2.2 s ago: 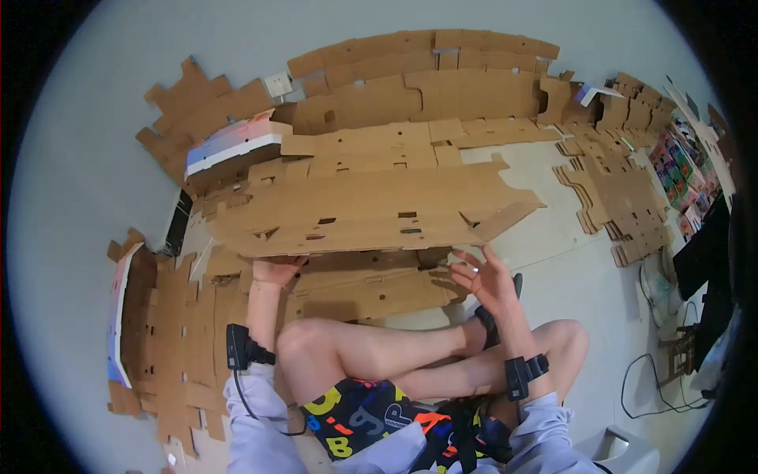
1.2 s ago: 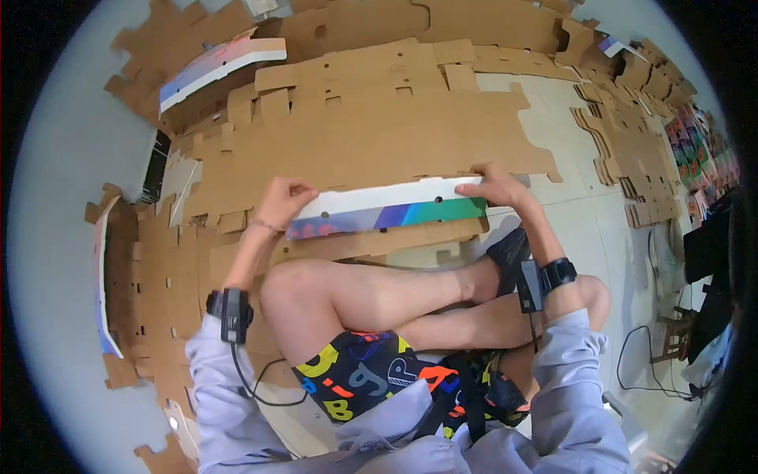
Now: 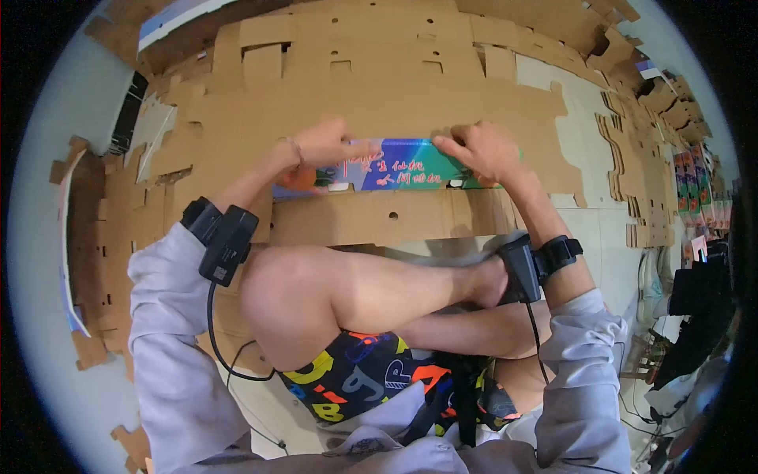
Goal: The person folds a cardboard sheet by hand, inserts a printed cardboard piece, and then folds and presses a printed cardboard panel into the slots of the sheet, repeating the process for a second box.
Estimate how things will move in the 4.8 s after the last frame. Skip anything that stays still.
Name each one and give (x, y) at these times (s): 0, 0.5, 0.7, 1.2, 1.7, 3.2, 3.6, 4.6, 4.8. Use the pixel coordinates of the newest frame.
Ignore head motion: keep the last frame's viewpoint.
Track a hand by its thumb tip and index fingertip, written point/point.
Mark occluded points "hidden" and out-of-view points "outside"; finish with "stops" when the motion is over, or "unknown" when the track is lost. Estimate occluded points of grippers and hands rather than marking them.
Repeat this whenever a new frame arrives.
die-cut cardboard box sheet with printed side: (379, 101) (379, 94) (384, 96) (395, 127) (366, 122) (382, 120) (381, 120) (394, 112) (405, 100)
left hand: (372, 157)/(353, 155) (375, 148)/(353, 133) (356, 163)/(357, 146) (222, 253)/(215, 233) (240, 232)/(241, 199) (255, 130)/(247, 107) (265, 160)/(242, 127) (258, 133)/(253, 122) (243, 127)/(237, 110)
right hand: (440, 142)/(462, 151) (455, 124)/(466, 132) (497, 153)/(500, 153) (555, 211)/(554, 193) (561, 177)/(551, 166) (517, 127)/(518, 126) (521, 138)/(533, 143) (435, 262)/(402, 257) (392, 241)/(362, 239)

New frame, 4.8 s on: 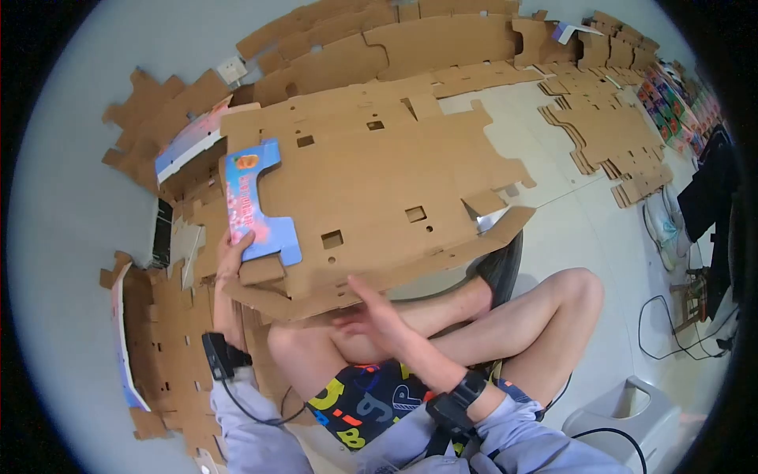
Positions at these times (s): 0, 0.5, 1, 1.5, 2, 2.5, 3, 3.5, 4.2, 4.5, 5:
die-cut cardboard box sheet with printed side: (355, 184) (415, 109) (605, 54) hidden hidden hidden hidden hidden hidden hidden hidden
die-cut cardboard box sheet with printed side: hidden hidden (376, 166) (376, 166) (289, 215) (300, 203) (280, 200) (301, 190) (277, 193) (272, 212) (323, 216)
left hand: (253, 234)/(247, 224) (270, 196)/(261, 178) (473, 108)/(471, 53) (266, 307)/(259, 281) (272, 322)/(262, 293) (255, 302)/(248, 284) (242, 271)/(202, 270) (248, 260)/(215, 267) (223, 264)/(184, 251) (236, 273)/(223, 273) (309, 277)/(296, 268)
right hand: (355, 281)/(344, 288) (405, 280)/(410, 271) (644, 129)/(636, 128) (436, 223)/(445, 198) (436, 271)/(435, 220) (414, 220)/(432, 184) (368, 208)/(384, 219) (370, 192)/(380, 204) (367, 170)/(381, 183) (402, 141)/(419, 169) (422, 203)/(425, 201)

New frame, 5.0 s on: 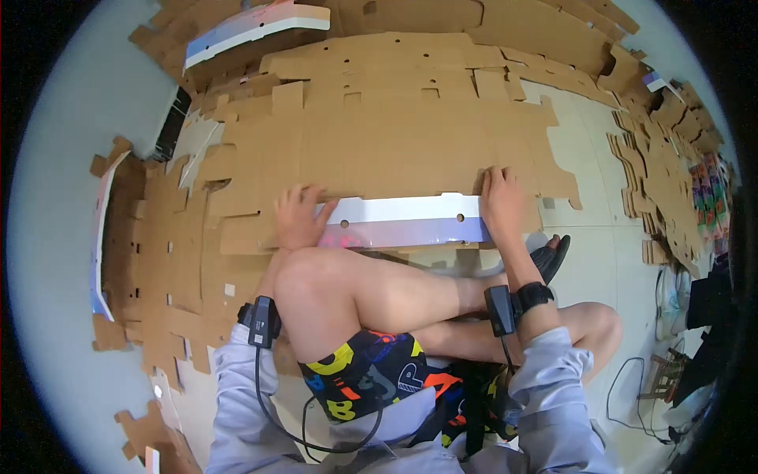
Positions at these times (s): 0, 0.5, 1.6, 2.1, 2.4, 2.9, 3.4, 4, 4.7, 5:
die-cut cardboard box sheet with printed side: (391, 148) (393, 147) (385, 135) (387, 116) (400, 149) (392, 142) (396, 143) (394, 143) (402, 147) (393, 142)
left hand: (337, 212)/(324, 197) (353, 251)/(360, 209) (360, 157)/(343, 157) (346, 165)/(338, 167) (230, 201)/(234, 202) (261, 218)/(256, 206) (272, 173)/(242, 160) (308, 161)/(299, 139) (305, 153)/(283, 138) (301, 152)/(290, 146)
right hand: (490, 176)/(492, 175) (432, 246)/(445, 200) (427, 143)/(447, 149) (446, 148)/(458, 142) (552, 198)/(559, 191) (560, 189)/(551, 180) (523, 152)/(551, 141) (493, 147)/(497, 141) (521, 150)/(530, 173) (481, 145)/(507, 146)

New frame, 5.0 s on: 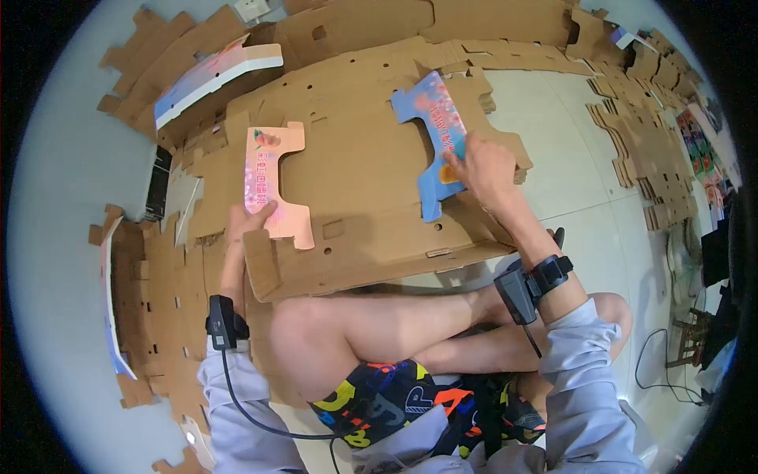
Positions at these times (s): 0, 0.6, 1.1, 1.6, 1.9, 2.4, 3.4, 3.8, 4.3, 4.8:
die-cut cardboard box sheet with printed side: (361, 172) (357, 179) (349, 164) (359, 23) outside (323, 177) (335, 215) (345, 190) (340, 190) (354, 177)
left hand: (274, 202)/(263, 196) (284, 199)/(268, 199) (270, 202)/(251, 193) (127, 253)/(137, 221) (201, 239)/(226, 206) (202, 296)/(235, 262) (208, 313)/(201, 291) (252, 262)/(240, 241) (277, 283)/(288, 252) (302, 280)/(305, 235)
right hand: (449, 157)/(477, 151) (444, 157)/(469, 142) (455, 155)/(472, 149) (643, 105)/(626, 96) (540, 253)/(539, 220) (501, 250)/(494, 237) (487, 239)/(500, 233) (464, 208)/(474, 190) (461, 251)/(445, 205) (438, 254)/(441, 214)

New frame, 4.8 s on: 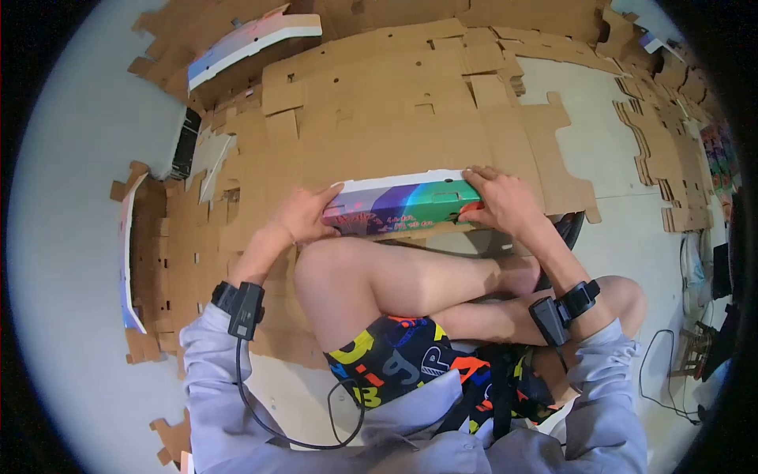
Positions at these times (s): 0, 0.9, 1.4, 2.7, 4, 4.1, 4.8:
die-cut cardboard box sheet with printed side: (391, 136) (392, 121) (393, 115) (386, 123) (401, 125) (402, 125) (403, 119)
left hand: (331, 230)/(339, 187) (330, 193)/(328, 169) (332, 184)/(304, 155) (348, 205)/(338, 182) (347, 201)/(365, 183) (349, 194)/(363, 181) (369, 125)/(354, 137)
right hand: (466, 214)/(471, 176) (487, 182)/(492, 143) (494, 165)/(504, 126) (454, 193)/(469, 156) (442, 180)/(465, 171) (440, 158)/(469, 162) (452, 115)/(466, 125)

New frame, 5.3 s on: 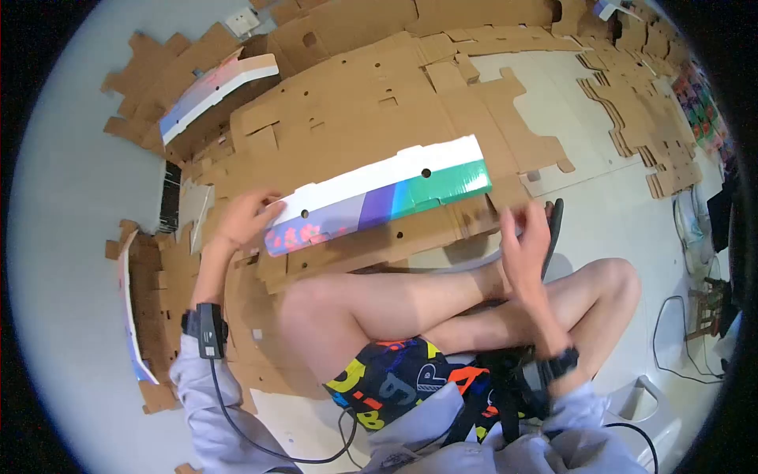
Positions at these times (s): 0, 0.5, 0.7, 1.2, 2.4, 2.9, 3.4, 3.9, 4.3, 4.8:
die-cut cardboard box sheet with printed side: (361, 148) (372, 166) (375, 175) (416, 168) (643, 46) hidden hidden hidden hidden hidden
die-cut cardboard box sheet with printed side: (373, 243) (373, 243) (373, 243) (373, 243) (373, 243) (373, 243) (326, 159) (326, 150) (318, 157) (317, 157)
left hand: (281, 205)/(278, 199) (283, 271)/(287, 266) (282, 267)/(287, 268) (212, 287)/(243, 275) unknown
right hand: (493, 216)/(503, 211) (397, 262)/(393, 266) (355, 252)/(359, 260) (534, 219)/(516, 192) unknown

